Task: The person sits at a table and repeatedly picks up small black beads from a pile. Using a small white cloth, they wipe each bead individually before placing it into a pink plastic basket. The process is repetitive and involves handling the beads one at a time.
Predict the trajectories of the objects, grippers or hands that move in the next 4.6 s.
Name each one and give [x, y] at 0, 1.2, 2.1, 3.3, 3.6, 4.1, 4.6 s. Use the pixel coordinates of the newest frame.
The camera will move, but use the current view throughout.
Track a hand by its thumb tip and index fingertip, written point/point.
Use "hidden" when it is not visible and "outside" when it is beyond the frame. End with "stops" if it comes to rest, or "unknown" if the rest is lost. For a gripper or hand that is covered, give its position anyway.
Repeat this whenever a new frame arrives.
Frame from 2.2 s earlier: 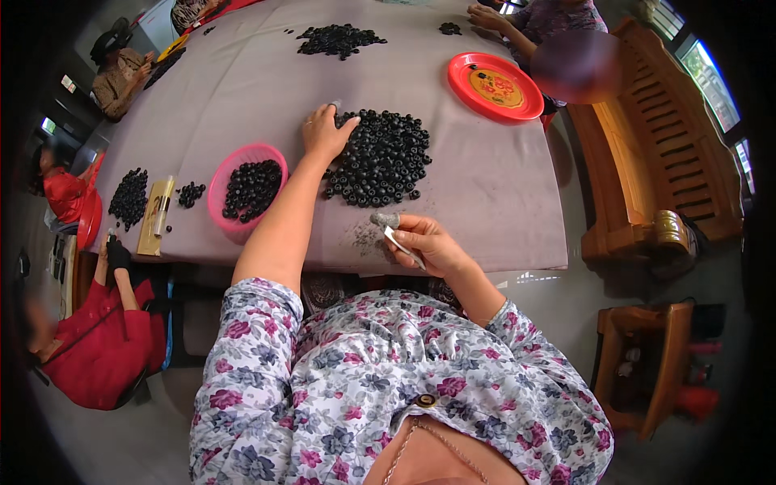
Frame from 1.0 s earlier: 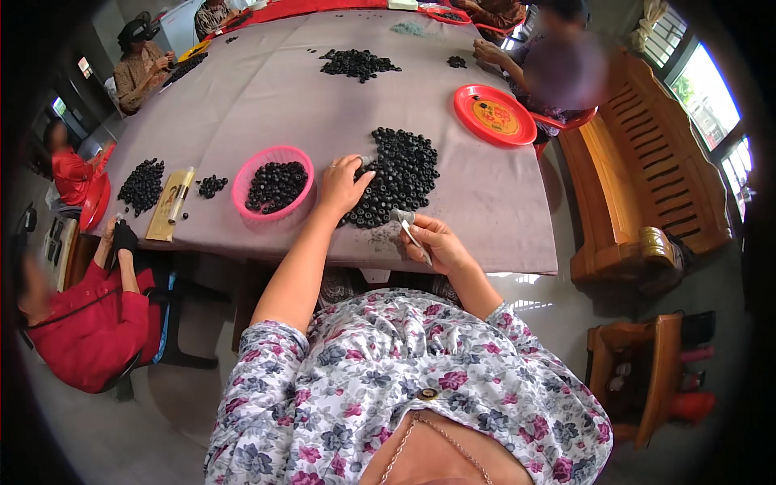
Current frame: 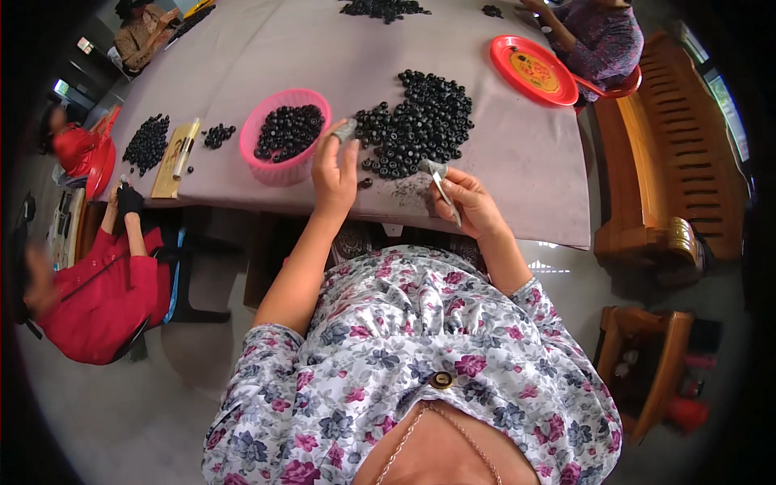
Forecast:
small metal blade: [444, 195] [431, 201] [417, 210] [418, 227] stops
black bead: [366, 183] [376, 185] [402, 204] [399, 219] stops
left hand: [359, 142]/[353, 130] [382, 191]/[372, 189] [394, 202]/[398, 212] [385, 207]/[393, 222] stops
right hand: [446, 179]/[434, 180] [430, 190]/[416, 177] [418, 220]/[403, 204] [417, 236]/[406, 228] stops

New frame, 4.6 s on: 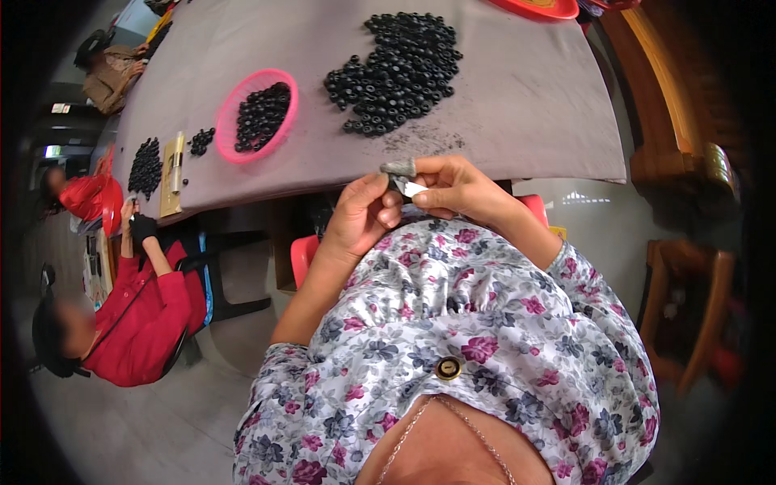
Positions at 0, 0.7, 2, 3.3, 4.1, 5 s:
left hand: [376, 174]/[393, 182] [276, 120]/[267, 121] [373, 163]/[385, 169] [378, 168]/[390, 177] [381, 171]/[396, 176] [384, 173]/[399, 179]
right hand: [414, 198]/[399, 190] [409, 187]/[410, 191] [410, 193]/[392, 167] [413, 195]/[402, 188] [417, 184]/[398, 178] [419, 192]/[397, 179]

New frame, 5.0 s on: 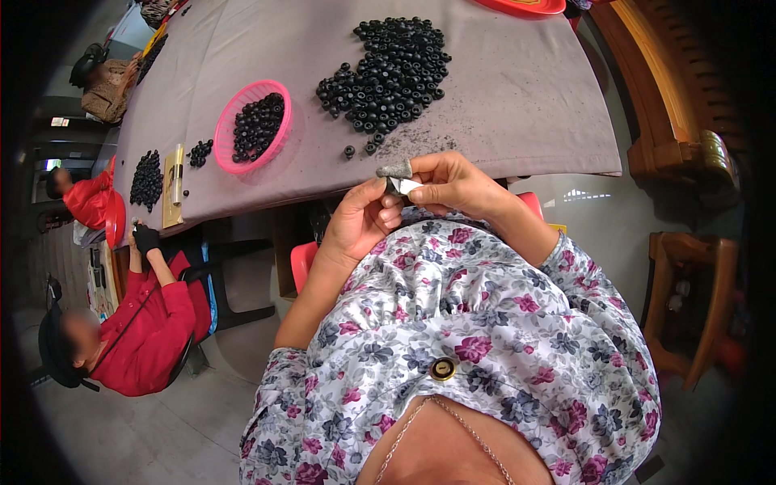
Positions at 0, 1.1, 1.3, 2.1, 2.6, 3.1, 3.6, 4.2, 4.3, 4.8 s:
small metal blade: [409, 187] [410, 167] [408, 169] [408, 171] [406, 187] [407, 189] [406, 192] [408, 192] [408, 192] [403, 186]
black bead: [349, 152] [349, 152] [349, 152] [348, 147] [384, 172] [386, 177] stops
left hand: [376, 179]/[391, 185] [259, 129]/[257, 133] [288, 130]/[281, 132] [353, 151]/[341, 150] [366, 168]/[378, 174] [371, 170]/[384, 178] [371, 174]/[389, 183] [372, 178]/[387, 188] [372, 177]/[387, 188] [370, 174]/[384, 182]
right hand: [411, 196]/[390, 185] [410, 171]/[410, 177] [409, 175]/[411, 181] [409, 175]/[409, 181] [405, 199]/[386, 169] [406, 200]/[391, 183] [411, 203]/[387, 181] [408, 202]/[399, 193] [410, 201]/[400, 194] [405, 195]/[401, 195]

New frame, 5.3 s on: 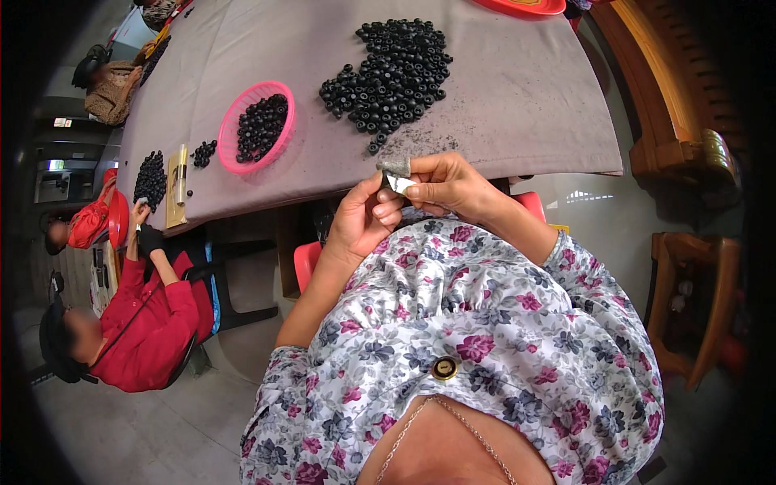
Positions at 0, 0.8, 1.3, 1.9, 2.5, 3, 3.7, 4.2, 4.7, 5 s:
small metal blade: [403, 184] [413, 162] [414, 161] [410, 164] [406, 179] stops
black bead: [373, 149] [373, 149] [373, 149] [370, 157] [388, 171] [388, 175] stops
left hand: [374, 173]/[387, 179] [274, 130]/[294, 141] [363, 140]/[357, 143] [375, 159]/[362, 164] [372, 164]/[381, 176] [372, 167]/[380, 181] [374, 170]/[385, 178] stops
right hand: [407, 189]/[394, 192] [417, 165]/[410, 168] [417, 164]/[408, 165] [412, 170]/[400, 164] [409, 185]/[394, 172] [409, 190]/[390, 177] [411, 181]/[399, 183] [411, 189]/[391, 176] [411, 188]/[393, 181] [411, 186]/[396, 181]

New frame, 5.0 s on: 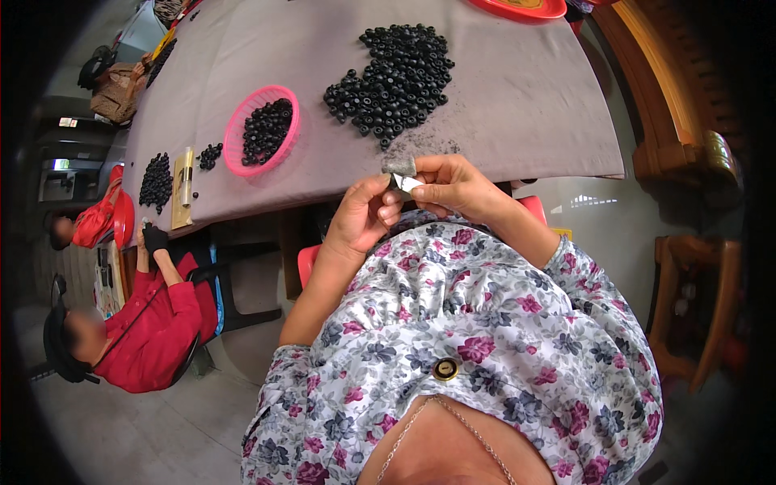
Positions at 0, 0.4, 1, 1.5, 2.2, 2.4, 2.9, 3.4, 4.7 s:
small metal blade: [409, 184] [420, 159] [419, 159] [418, 159] [419, 161] [418, 161] [418, 161] [414, 167] [408, 189]
black bead: hidden [384, 144] [386, 142] [354, 152] [367, 154] [361, 150] [362, 152] [378, 164] [393, 177]
left hand: [380, 176]/[391, 183] [283, 128]/[273, 135] [391, 148]/[371, 151] [358, 160]/[345, 156] [367, 161]/[352, 159] [369, 157]/[355, 153] [368, 157]/[355, 148] [364, 164]/[376, 169] [376, 165]/[397, 187]
right hand: [414, 190]/[399, 186] [421, 164]/[417, 166] [423, 164]/[414, 162] [422, 164]/[416, 165] [422, 166]/[417, 167] [421, 165]/[416, 166] [419, 168]/[412, 168] [418, 174]/[405, 168] [412, 195]/[412, 195]

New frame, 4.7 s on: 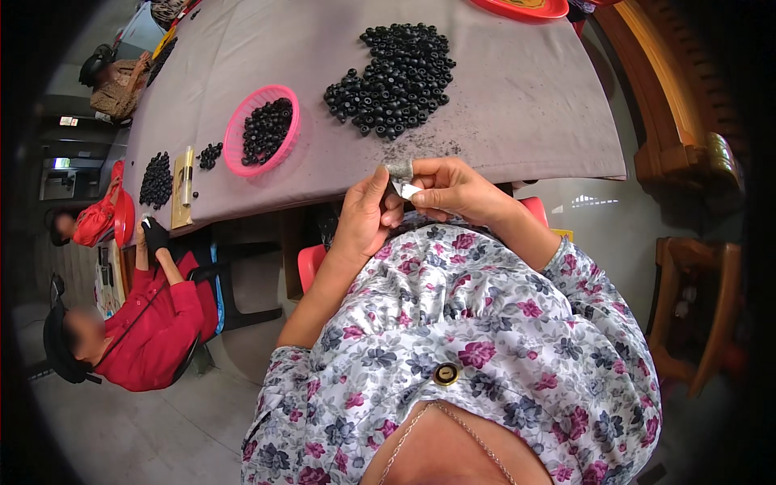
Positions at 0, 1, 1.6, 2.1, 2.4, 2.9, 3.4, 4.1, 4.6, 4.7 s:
small metal blade: [409, 190] [410, 193] [411, 188] [412, 194] [410, 192] [412, 183] [414, 174] [414, 172] [411, 193] [409, 196]
black bead: hidden hidden hidden hidden hidden hidden hidden [345, 149] [392, 184] [390, 187]
left hand: [376, 166]/[397, 188] [377, 167]/[396, 187] [379, 171]/[402, 187] [378, 168]/[396, 186] [380, 170]/[400, 184] [369, 168]/[381, 179] [319, 124]/[301, 128] [343, 148]/[345, 147] [378, 179]/[387, 189] [377, 181]/[387, 190]
right hand: [412, 196]/[413, 196] [415, 198]/[413, 195] [415, 192]/[417, 197] [417, 200]/[411, 196] [417, 199]/[414, 197] [416, 185]/[410, 187] [420, 178]/[419, 182] [418, 174]/[414, 178] [417, 194]/[394, 176] [415, 198]/[394, 185]

